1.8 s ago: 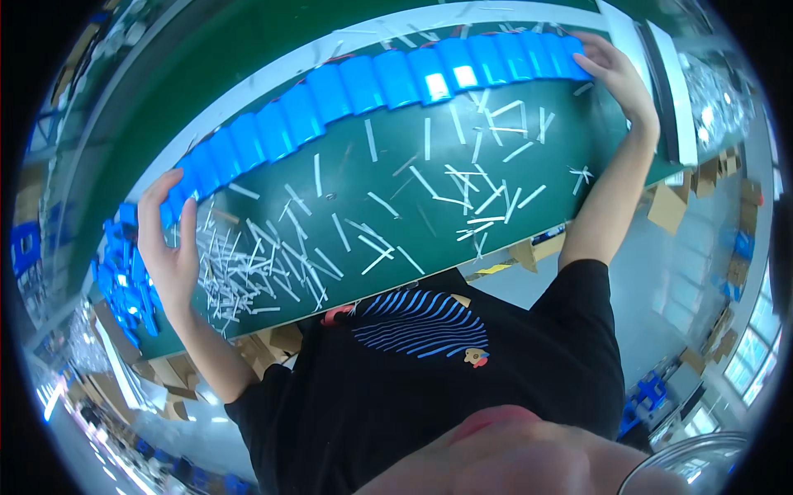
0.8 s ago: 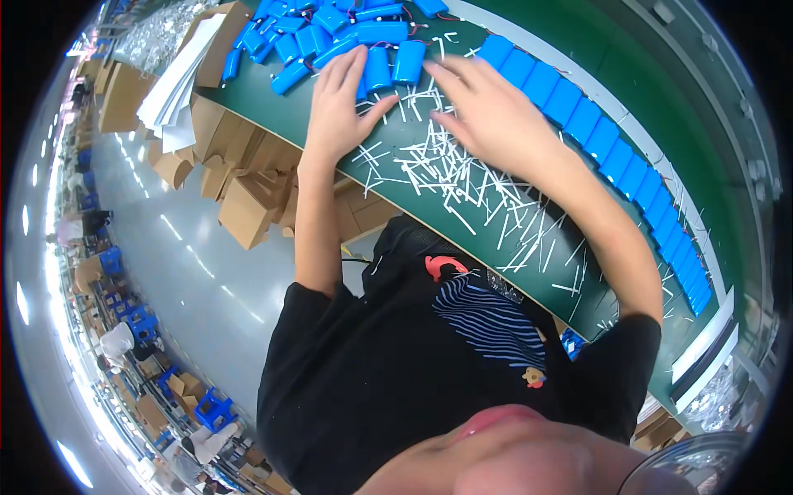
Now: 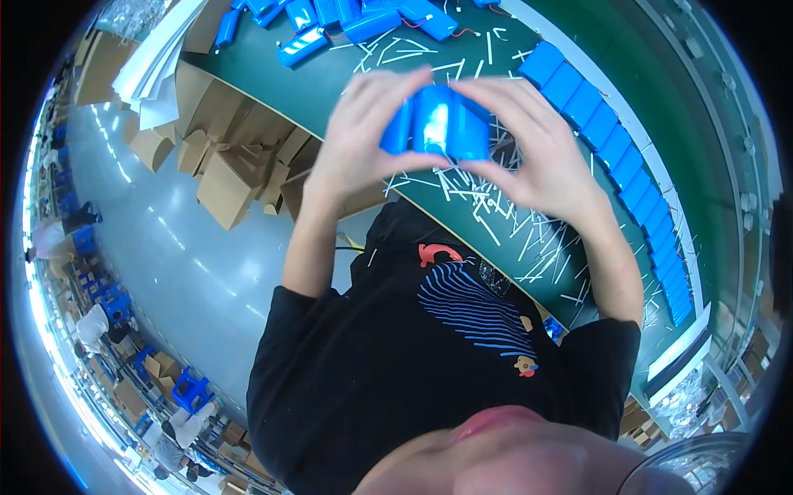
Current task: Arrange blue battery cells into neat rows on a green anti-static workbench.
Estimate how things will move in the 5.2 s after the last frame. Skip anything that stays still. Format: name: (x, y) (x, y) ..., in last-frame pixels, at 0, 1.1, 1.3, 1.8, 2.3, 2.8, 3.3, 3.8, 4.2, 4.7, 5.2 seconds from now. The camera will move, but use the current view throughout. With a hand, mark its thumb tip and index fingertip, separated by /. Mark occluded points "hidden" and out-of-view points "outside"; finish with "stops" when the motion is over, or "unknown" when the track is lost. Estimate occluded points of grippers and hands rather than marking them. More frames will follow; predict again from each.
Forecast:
blue battery cell: (396, 124) (458, 182) stops
blue battery cell: (432, 121) (487, 189) stops
blue battery cell: (468, 124) (515, 200) stops
blue battery cell: hidden (376, 28) (380, 104) (424, 170) stops
blue battery cell: hidden (429, 15) (525, 155) (537, 210) stops
blue battery cell: hidden hidden hidden hidden hidden (355, 36) (389, 90) (366, 51) (401, 66) stops
blue battery cell: hidden hidden hidden hidden hidden (385, 13) (432, 67) (423, 91) stops
blue battery cell: hidden hidden hidden hidden hidden (302, 47) (302, 47) (302, 47) (302, 47) (315, 62) (351, 94)
left hand: (443, 163)/(434, 75) (377, 37)/(375, 5) (379, 110)/(373, 72) (417, 161)/(420, 142) (361, 62)/(355, 39) (355, 56)/(352, 38) (367, 100)/(365, 83) (371, 79)/(356, 58) (382, 96)/(388, 68) (326, 66)/(301, 37) (346, 117)/(332, 77)
right hand: (470, 158)/(458, 91) (436, 37)/(441, 19) (547, 152)/(528, 123) (529, 230)/(524, 196) (519, 170)/(512, 140) (398, 26)/(399, 23) (436, 49)/(429, 40) (427, 76)/(416, 77) (437, 92)/(434, 72) (403, 59)/(378, 44) (339, 27)/(323, 20)

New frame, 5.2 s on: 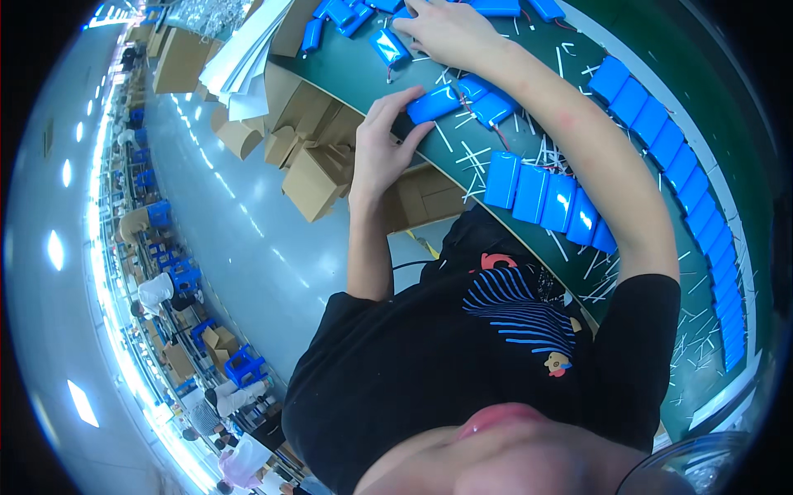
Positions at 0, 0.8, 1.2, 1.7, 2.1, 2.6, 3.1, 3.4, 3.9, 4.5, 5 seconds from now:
blue battery cell: (434, 104) (430, 70) (481, 52) stops
blue battery cell: (496, 6) (480, 29) (478, 28) (455, 34) stops
blue battery cell: hidden hidden hidden hidden (480, 9) (517, 34) stops
blue battery cell: hidden hidden hidden hidden hidden (426, 14) (431, 25) (425, 32) stops
left hand: (429, 125)/(416, 87) (425, 89)/(412, 65) (461, 73)/(452, 55) (451, 55)/(446, 38) (436, 20)/(437, 3) (418, 32)/(418, 16) (417, 31)/(422, 16) (420, 14)/(427, 3) outside (475, 1)/outside outside
right hand: (419, 39)/(403, 32) (496, 25)/(488, 25) (493, 15)/(492, 24) (468, 20)/(468, 19) (484, 31)/(483, 21) (525, 46)/(517, 29) (520, 43)/(515, 26) (506, 37)/(508, 25) (530, 12)/(536, 3) (533, 7)/(532, 0) outside

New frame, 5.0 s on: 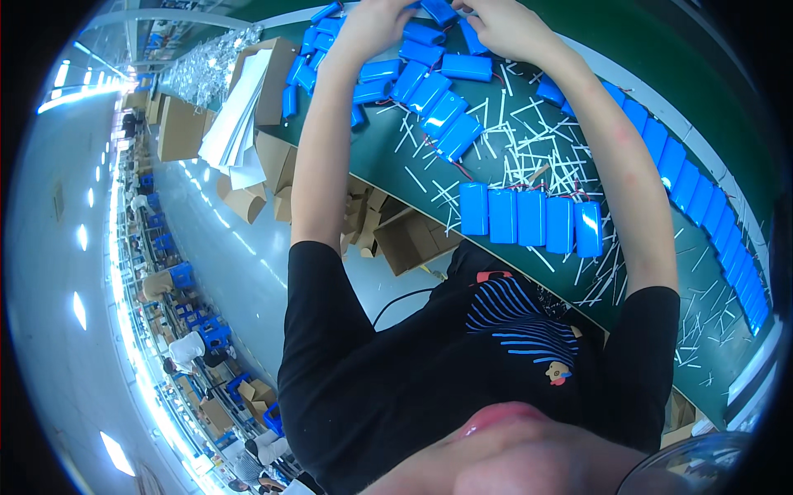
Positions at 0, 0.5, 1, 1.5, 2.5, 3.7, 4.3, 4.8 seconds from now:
blue battery cell: hidden hidden outside (496, 97) (503, 105) stops
blue battery cell: hidden hidden outside (441, 89) (444, 103) stops
blue battery cell: (289, 101) (289, 101) (289, 101) (289, 101) (289, 101) (295, 82) (296, 70) (296, 70)
left hand: (416, 37)/(424, 18) (439, 0)/outside (408, 12)/outside (435, 96)/(426, 65) (305, 131)/(310, 118) (317, 78)/(299, 67) (319, 83)/(311, 79) (317, 95)/(308, 87)
right hand: (468, 16)/(462, 15) outside (489, 16)/(491, 7) (480, 84)/(490, 72) (457, 113)/(455, 90) stops

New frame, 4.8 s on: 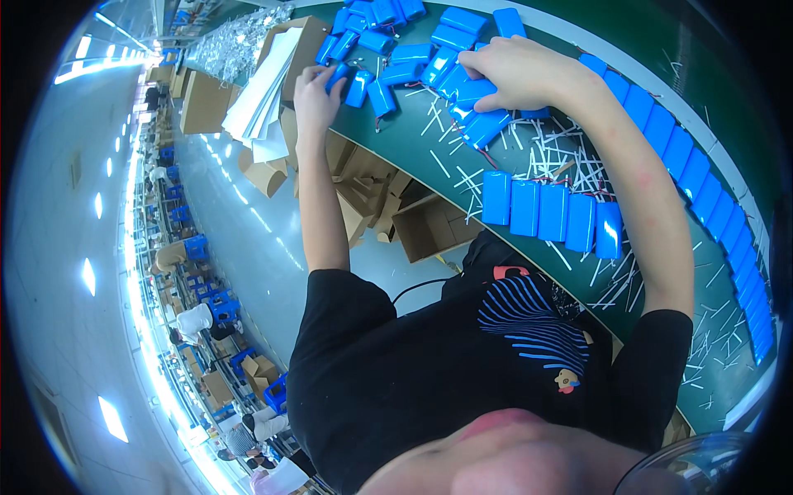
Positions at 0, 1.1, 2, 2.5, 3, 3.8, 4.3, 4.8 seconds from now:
blue battery cell: hidden (483, 30) (544, 33) (539, 32) stops
left hand: (346, 75)/(337, 67) (428, 31)/outside (422, 21)/outside (379, 31)/(378, 6) (362, 37)/(361, 12) (354, 32)/(346, 17) (384, 4)/outside (344, 22)/(337, 10)
right hand: (486, 104)/(486, 81) (458, 8)/(452, 18) (539, 33)/(548, 25) (537, 18)/(560, 18) (545, 24)/(552, 23) (539, 19)/(547, 16) stops

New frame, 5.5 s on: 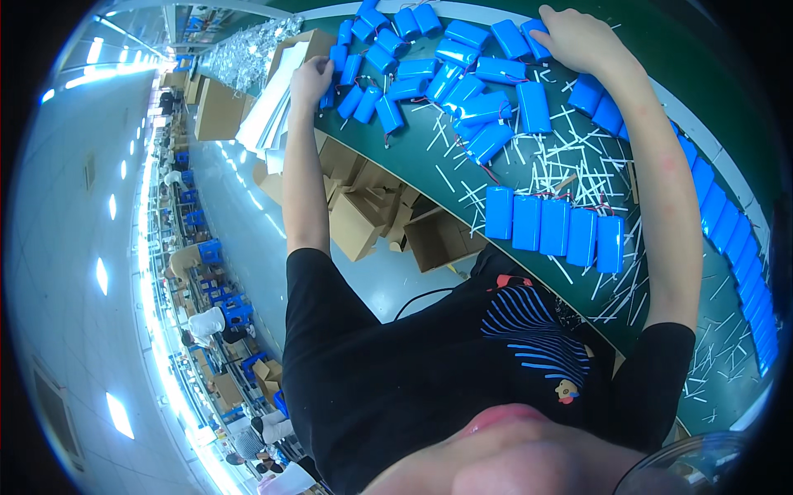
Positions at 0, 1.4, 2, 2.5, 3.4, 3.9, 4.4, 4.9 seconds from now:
blue battery cell: (484, 108) (473, 99) (467, 106) (464, 105) (475, 116) (438, 168) (477, 204) (474, 207)
blue battery cell: (538, 38) (559, 57) (547, 36) (551, 44) (538, 45) (630, 134) (634, 242) (634, 243)
left hand: (330, 65)/(324, 59) (482, 118)/(486, 89) (479, 122)/(472, 85) (479, 119)/(467, 92) (496, 126)/(476, 97) (438, 141)/(435, 126) (491, 174)/(485, 148) (489, 171)/(471, 136)
right hand: (546, 32)/(550, 25) (561, 56)/(558, 36) (550, 51)/(553, 34) (576, 57)/(556, 44) (554, 48)/(530, 30) (637, 149)/(638, 112) (640, 230)/(642, 200) (547, 132)/(530, 98)

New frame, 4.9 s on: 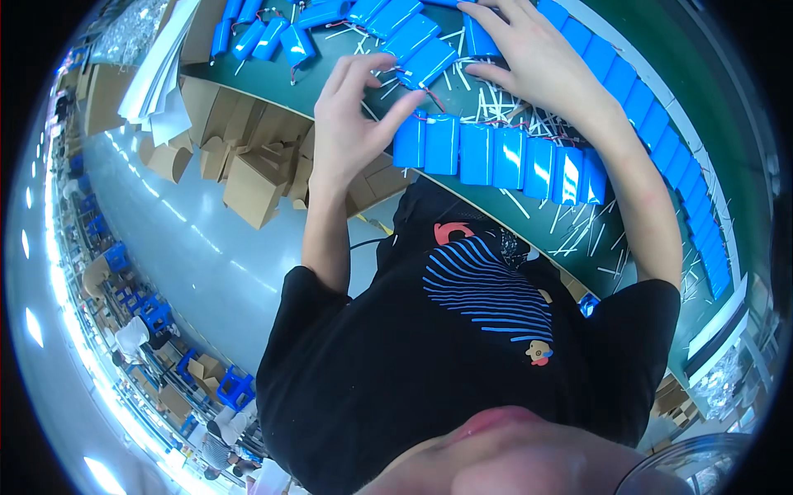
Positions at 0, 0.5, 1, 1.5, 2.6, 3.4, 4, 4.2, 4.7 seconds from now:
blue battery cell: (476, 155) (476, 155) (476, 155) (476, 155) (487, 158) (545, 96) (565, 105) stops
blue battery cell: (539, 168) (539, 168) (539, 168) (539, 168) (549, 172) (537, 167) (537, 167) (537, 167) (523, 171)
blue battery cell: (441, 145) (441, 145) (441, 145) (441, 145) (461, 154) (528, 85) (547, 95) (560, 86) (560, 86)
blue battery cell: (566, 176) (566, 176) (566, 176) (566, 176) (579, 174) (571, 178) (571, 178) (571, 178) (558, 192)
blue battery cell: (428, 63) (428, 63) (424, 62) (443, 76) (654, 201) (626, 166) (602, 131) (600, 121) (596, 119)
blue battery cell: (481, 32) (466, 30) (469, 26) (469, 55) (675, 217) (647, 185) (622, 152) (619, 144) (621, 151)
blue battery cell: (409, 140) (409, 140) (409, 140) (409, 140) (441, 150) hidden hidden (565, 70) (565, 70)
left hand: (423, 100)/(404, 60) (427, 82)/(391, 35) (413, 87)/(393, 39) (418, 99)/(410, 61) (462, 185)/(457, 115) (528, 126)/(574, 74) (551, 140)/(600, 88) (541, 170)/(576, 108) (552, 217)/(563, 148)
right hand: (487, 61)/(469, 27) (485, 52)/(466, 17) (482, 47)/(452, 18) (465, 72)/(443, 30) (617, 224)/(674, 170) (596, 177)/(642, 136) (570, 141)/(616, 100) (571, 134)/(616, 97) (602, 171)/(610, 134)

